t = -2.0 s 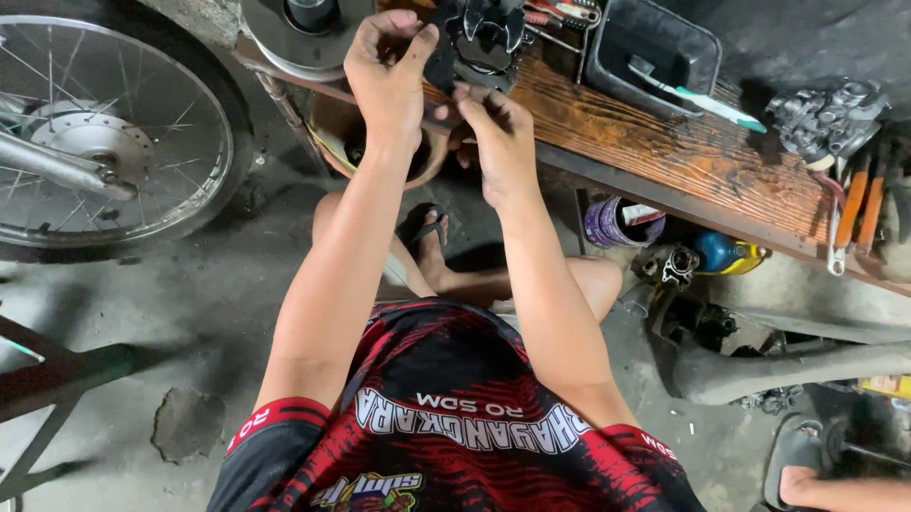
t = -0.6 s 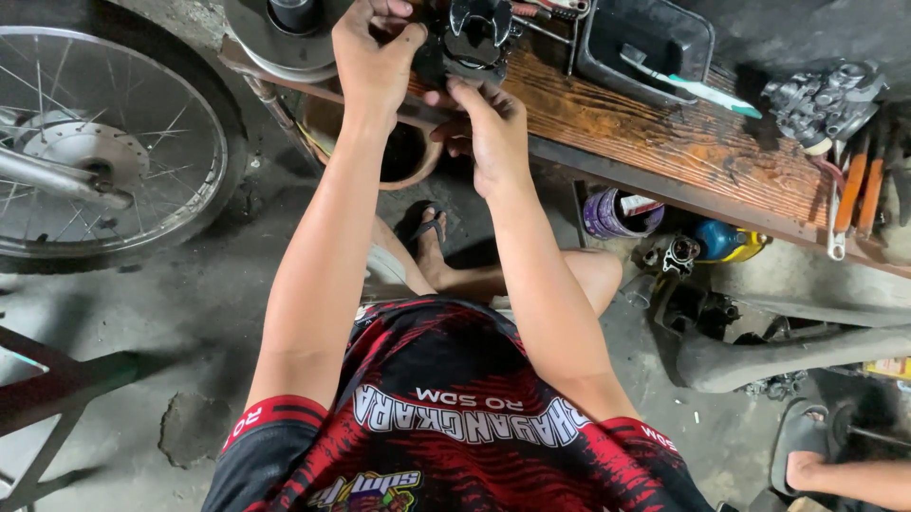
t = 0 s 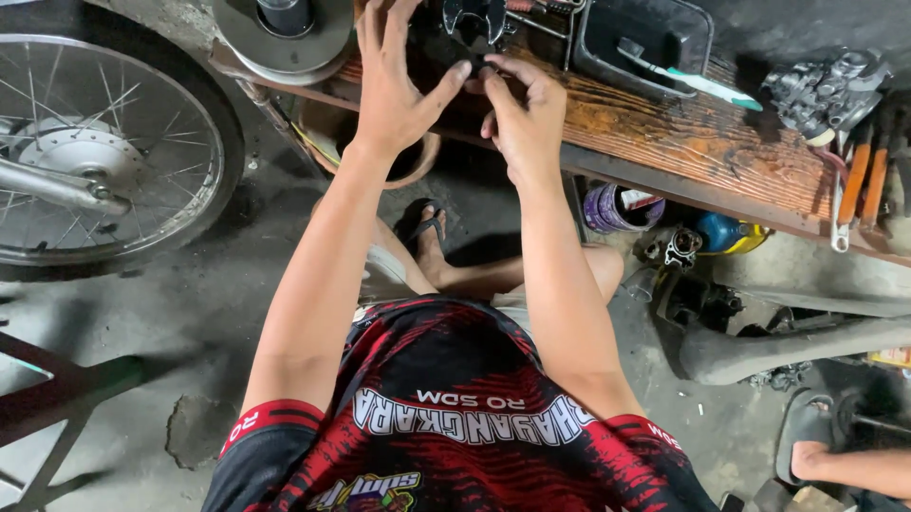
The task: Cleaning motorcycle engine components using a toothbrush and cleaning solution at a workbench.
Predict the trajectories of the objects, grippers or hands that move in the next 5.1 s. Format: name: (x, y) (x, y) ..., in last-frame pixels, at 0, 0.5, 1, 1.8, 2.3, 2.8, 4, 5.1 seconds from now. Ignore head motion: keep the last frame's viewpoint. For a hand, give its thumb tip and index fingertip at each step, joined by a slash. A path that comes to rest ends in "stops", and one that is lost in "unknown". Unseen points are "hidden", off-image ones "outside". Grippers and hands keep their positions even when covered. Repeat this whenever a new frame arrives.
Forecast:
black brake caliper: (467, 28) (463, 31) (466, 38) (471, 36) (471, 37) (472, 36) (481, 14) (478, 18)
left hand: (463, 69)/outside (472, 72)/outside (474, 59)/outside (472, 55)/outside (474, 53)/outside (475, 51)/outside (495, 34)/outside (483, 44)/outside
right hand: (488, 76)/(487, 61) (504, 52)/(530, 40) (523, 56)/(523, 39) (514, 70)/(508, 53) (501, 58)/(506, 27) (510, 60)/(514, 22) (514, 55)/(522, 34) (512, 51)/(522, 23)

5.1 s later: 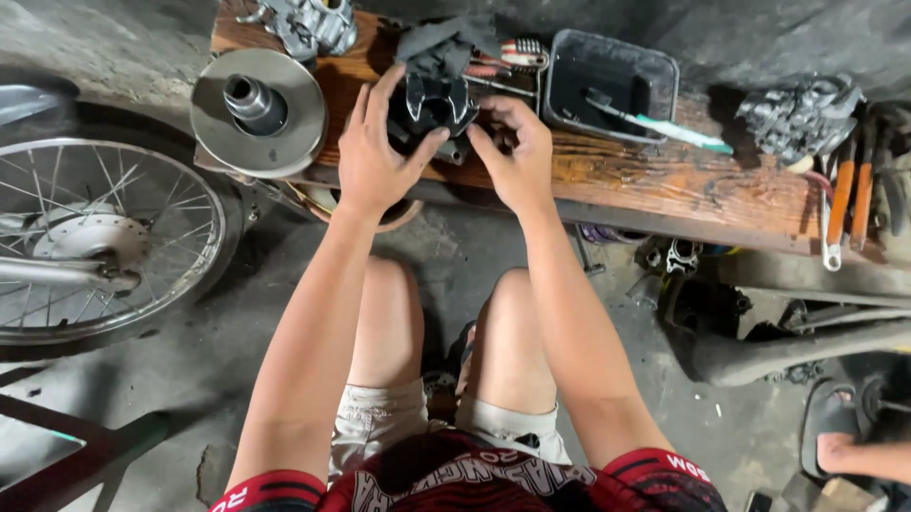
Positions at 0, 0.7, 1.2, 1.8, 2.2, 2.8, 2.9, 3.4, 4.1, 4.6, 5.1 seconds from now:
black brake caliper: (434, 114) (425, 124) (424, 123) (423, 124) (426, 127) (419, 118) (418, 113) (423, 122) (422, 102) (418, 115) (398, 111)
left hand: (442, 136)/(400, 72) (438, 146)/(398, 89) (429, 147)/(403, 98) (435, 153)/(389, 88) (437, 155)/(375, 80) (432, 142)/(393, 84) (432, 140)/(392, 79) (431, 146)/(397, 89) (413, 131)/(361, 60) (415, 142)/(377, 74) (400, 147)/(372, 93)
right hand: (473, 136)/(479, 110) (468, 142)/(480, 107) (460, 151)/(480, 106) (469, 150)/(486, 108) (470, 150)/(487, 106) (458, 137)/(466, 97) (460, 135)/(467, 97) (465, 144)/(471, 108) (464, 132)/(470, 94) (479, 138)/(460, 89) (475, 89)/(453, 61)

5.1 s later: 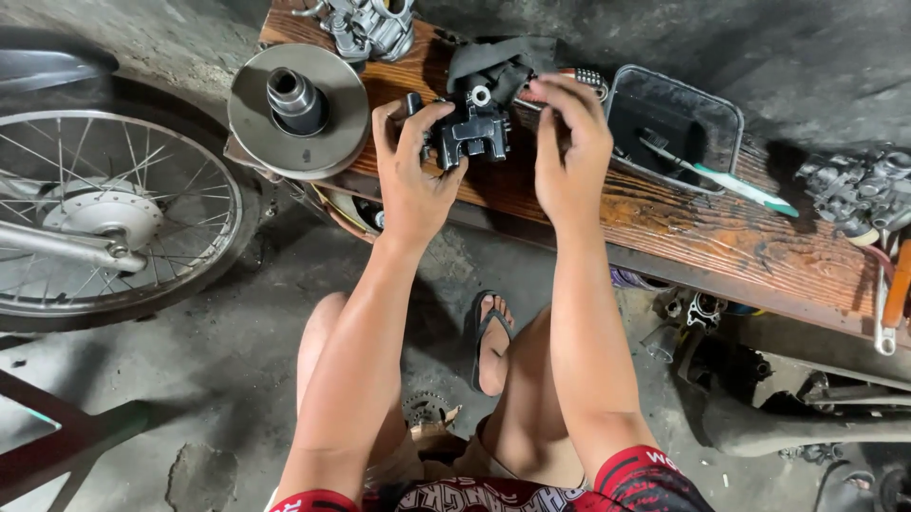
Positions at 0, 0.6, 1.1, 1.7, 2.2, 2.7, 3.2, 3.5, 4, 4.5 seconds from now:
dark gray rag: (497, 64) (618, 51) (486, 157) (474, 187) (479, 194) (489, 211) (497, 198) (509, 165) (518, 169) (512, 180)
left hand: (460, 166)/(448, 110) (466, 160)/(443, 106) (456, 136)/(447, 101) (453, 140)/(445, 106) (456, 146)/(445, 108) (466, 152)/(455, 110) (461, 147)/(445, 106) (463, 153)/(452, 110) stops
right hand: (544, 121)/(530, 91) (648, 102)/(671, 84) (485, 151)/(499, 132) (473, 160)/(468, 137) (469, 156)/(472, 144) (483, 160)/(491, 158) (480, 145)/(489, 129) (491, 143)/(499, 128) (496, 141)/(515, 131) (495, 158)/(497, 141)

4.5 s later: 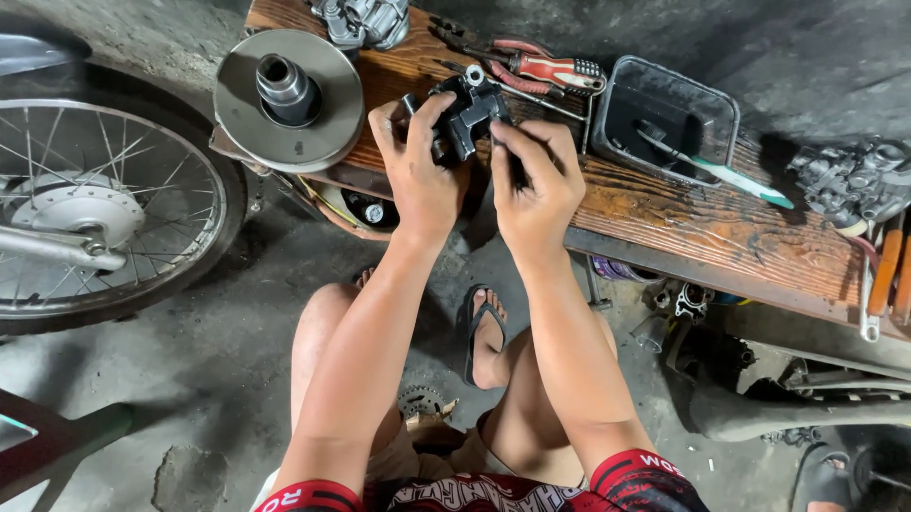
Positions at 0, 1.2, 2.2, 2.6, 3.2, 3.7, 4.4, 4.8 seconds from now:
black brake caliper: (463, 115) (460, 128) (458, 123) (466, 123) (463, 123) (475, 127) (473, 122) (483, 142)
dark gray rag: (512, 171) (486, 111) (499, 130) outside (473, 49) stops
left hand: (466, 148)/(449, 99) (451, 146)/(449, 104) (467, 140)/(413, 78) (460, 151)/(416, 82) (455, 152)/(436, 92) (464, 155)/(454, 103) (469, 148)/(448, 97) (479, 155)/(469, 113)
right hand: (497, 148)/(499, 130) (470, 127)/(468, 108) (519, 103)/(519, 83) outside (654, 95)/(652, 85) (626, 148)/(627, 139) (625, 137)/(627, 127) (618, 145)/(620, 136)

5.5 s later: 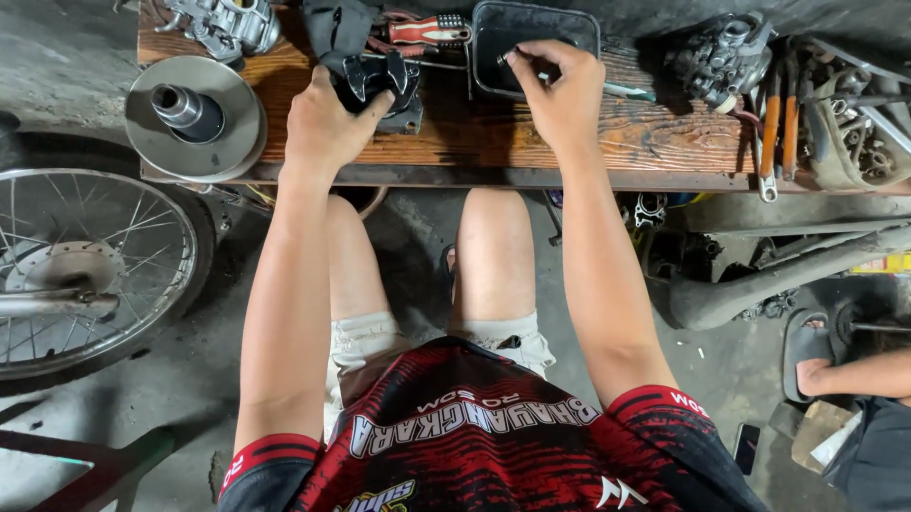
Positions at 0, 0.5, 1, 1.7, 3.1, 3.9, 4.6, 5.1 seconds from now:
green and white toothbrush: (615, 90) (615, 90) (615, 90) (584, 80) (580, 77) (576, 82) stops
small metal part: (503, 60) (512, 56) (521, 53) (512, 68) (505, 76) (506, 77) (500, 68) (503, 70)
left hand: (384, 99)/(337, 87) (469, 83)/(467, 37) (510, 76)/(516, 48) (527, 79)/(518, 48) (514, 92)/(504, 55) (511, 91)/(503, 53) stops
right hand: (513, 58)/(517, 50) (522, 62)/(521, 62) (542, 60)/(542, 46) (632, 77)/(615, 76) (637, 79)/(609, 74) stops

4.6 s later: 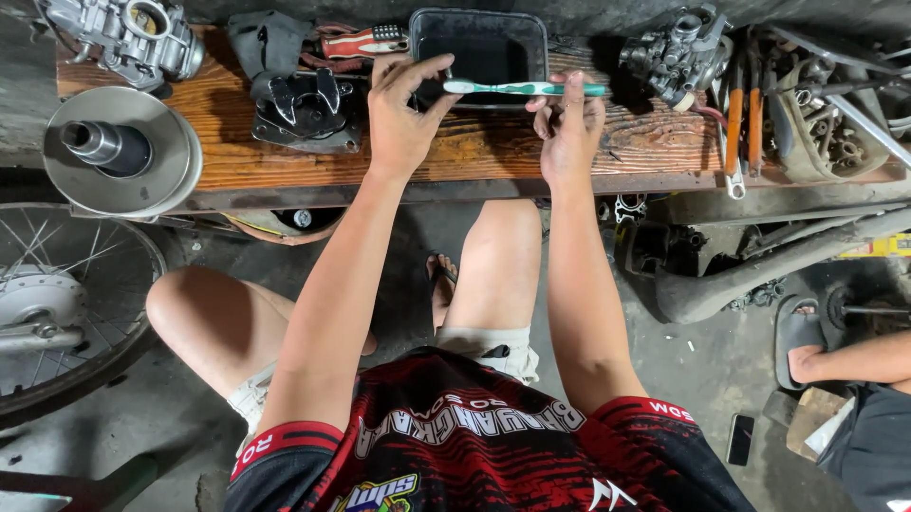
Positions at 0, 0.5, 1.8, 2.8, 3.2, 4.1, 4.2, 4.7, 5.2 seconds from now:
green and white toothbrush: (527, 88) (527, 85) (536, 80) (540, 72) (525, 85) stops
left hand: (457, 100)/(449, 61) (457, 98)/(447, 61) (451, 91)/(450, 57) (460, 91)/(453, 65) (455, 90)/(451, 58) (464, 100)/(435, 99) (464, 101)/(437, 97) (465, 99)/(445, 67) (461, 100)/(440, 68)

